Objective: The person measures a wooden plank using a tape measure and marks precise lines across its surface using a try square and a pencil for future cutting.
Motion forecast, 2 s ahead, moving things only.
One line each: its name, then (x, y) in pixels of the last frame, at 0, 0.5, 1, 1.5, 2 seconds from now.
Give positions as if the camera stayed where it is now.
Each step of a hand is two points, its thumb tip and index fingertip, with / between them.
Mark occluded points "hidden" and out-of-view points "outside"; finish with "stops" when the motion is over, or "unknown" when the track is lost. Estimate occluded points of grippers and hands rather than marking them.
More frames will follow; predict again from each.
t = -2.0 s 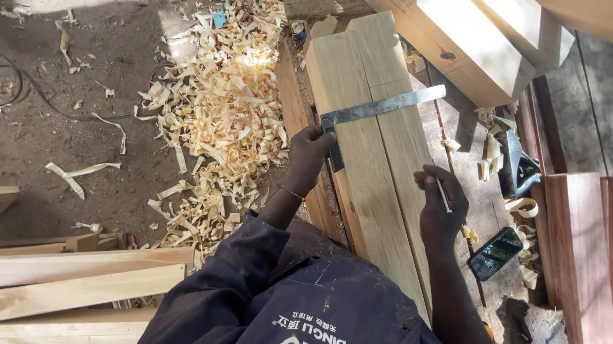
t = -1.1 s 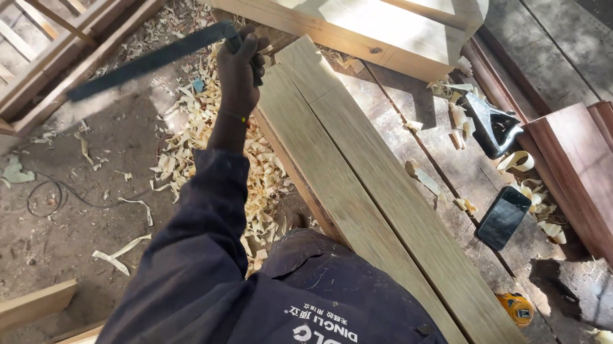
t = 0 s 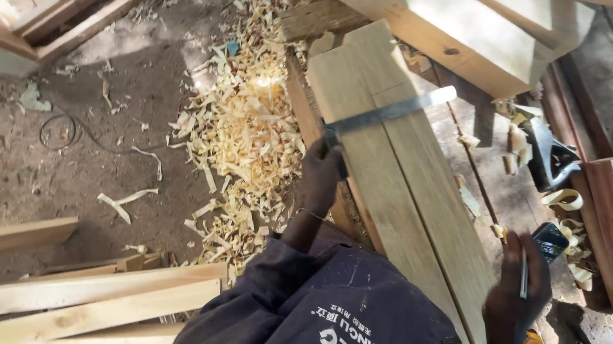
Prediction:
pencil: (524, 274) (373, 113) (363, 95) stops
right hand: (510, 248)/(522, 236) (368, 114)/(362, 113) (349, 102)/(344, 107) stops

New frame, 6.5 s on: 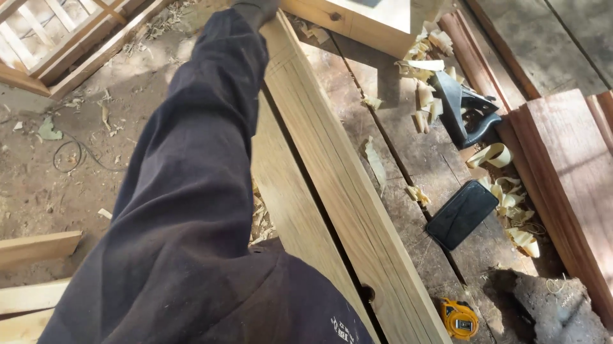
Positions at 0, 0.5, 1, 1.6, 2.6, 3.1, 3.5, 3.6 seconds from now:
metal try square with black handle: hidden (320, 16) (408, 143) outside hidden hidden hidden outside
long pale wooden plank with pencil lines: hidden (347, 213) (407, 288) stops
small metal piece: hidden hidden hidden hidden hidden (258, 185) (254, 201) (253, 210)

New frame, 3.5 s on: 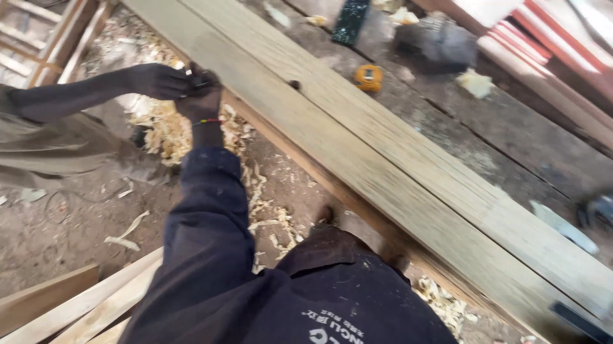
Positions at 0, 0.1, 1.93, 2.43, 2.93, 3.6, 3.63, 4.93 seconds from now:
metal try square with black handle: hidden outside hidden hidden outside outside outside (600, 323)
long pale wooden plank: (354, 162) (354, 162) (354, 162) (354, 162) (354, 162) (354, 162) (354, 162) (315, 146)
left hand: (177, 82)/(183, 70) (188, 89)/(191, 84) outside outside/(606, 248) outside outside outside (439, 209)/(424, 200)

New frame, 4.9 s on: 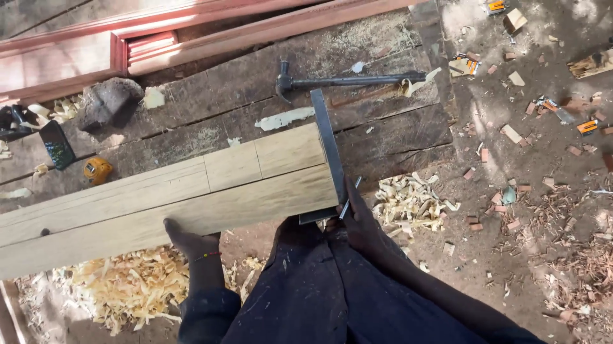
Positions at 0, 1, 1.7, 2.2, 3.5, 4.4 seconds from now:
metal try square with black handle: (330, 158) (376, 128) (373, 127) (382, 135) (331, 156) (335, 155)
pencil: (351, 197) (384, 182) (387, 184) (400, 190) (350, 203) (348, 207)
left hand: (165, 212)/(179, 205) (168, 213)/(177, 205) (168, 212)/(176, 204) (166, 212)/(177, 204) (167, 212)/(176, 205) (172, 218)/(188, 227)
right hand: (339, 203)/(345, 174) (385, 169)/(394, 150) (387, 172)/(393, 152) (396, 178)/(400, 161) (343, 205)/(347, 180) (346, 204)/(356, 179)

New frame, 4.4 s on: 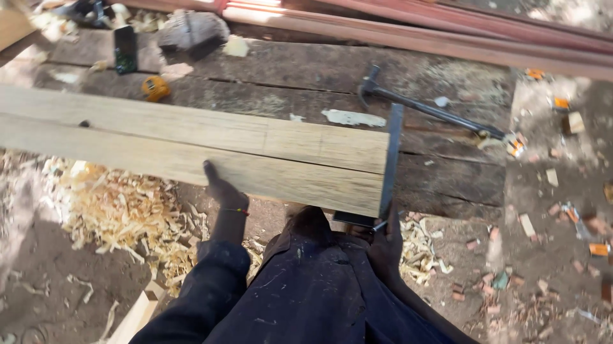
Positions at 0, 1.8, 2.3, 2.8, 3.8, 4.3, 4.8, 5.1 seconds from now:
metal try square with black handle: (389, 172) hidden hidden (256, 142) outside outside outside outside
pencil: (380, 225) hidden hidden hidden outside outside outside outside
long pale wooden plank: (163, 160) (140, 150) (91, 147) (54, 145) (197, 134) stops
left hand: (208, 163)/(212, 178) (100, 141)/(81, 160) (62, 149)/(75, 159) (36, 151)/(39, 160) outside outside outside outside

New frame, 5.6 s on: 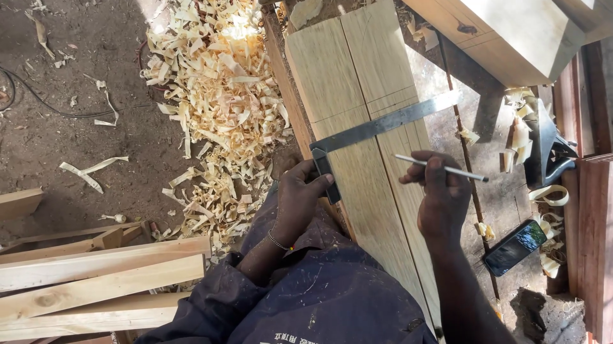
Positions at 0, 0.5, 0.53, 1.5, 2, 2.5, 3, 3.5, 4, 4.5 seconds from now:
metal try square with black handle: (369, 129) (367, 130) (367, 129) (358, 133) (367, 128) (364, 125) (351, 131) (353, 129) (365, 123) (235, 74)
pencil: (441, 167) (417, 113) (416, 112) (380, 113) (430, 90) (412, 96) (393, 102) (376, 107) (437, 103) (479, 202)
left hand: (333, 175)/(330, 164) (334, 173)/(330, 164) (334, 173)/(331, 164) (333, 174)/(330, 169) (332, 171)/(329, 163) (331, 167)/(329, 158) (332, 168)/(329, 162) (332, 169)/(328, 164) (331, 168)/(330, 165) (277, 135)/(251, 128)
right hand: (440, 157)/(416, 152) (409, 103)/(390, 112) (408, 101)/(389, 112) (350, 115)/(347, 124) (413, 83)/(399, 101) (399, 89)/(384, 105) (352, 112)/(357, 116) (347, 110)/(345, 116) (424, 95)/(402, 102) (475, 198)/(458, 178)

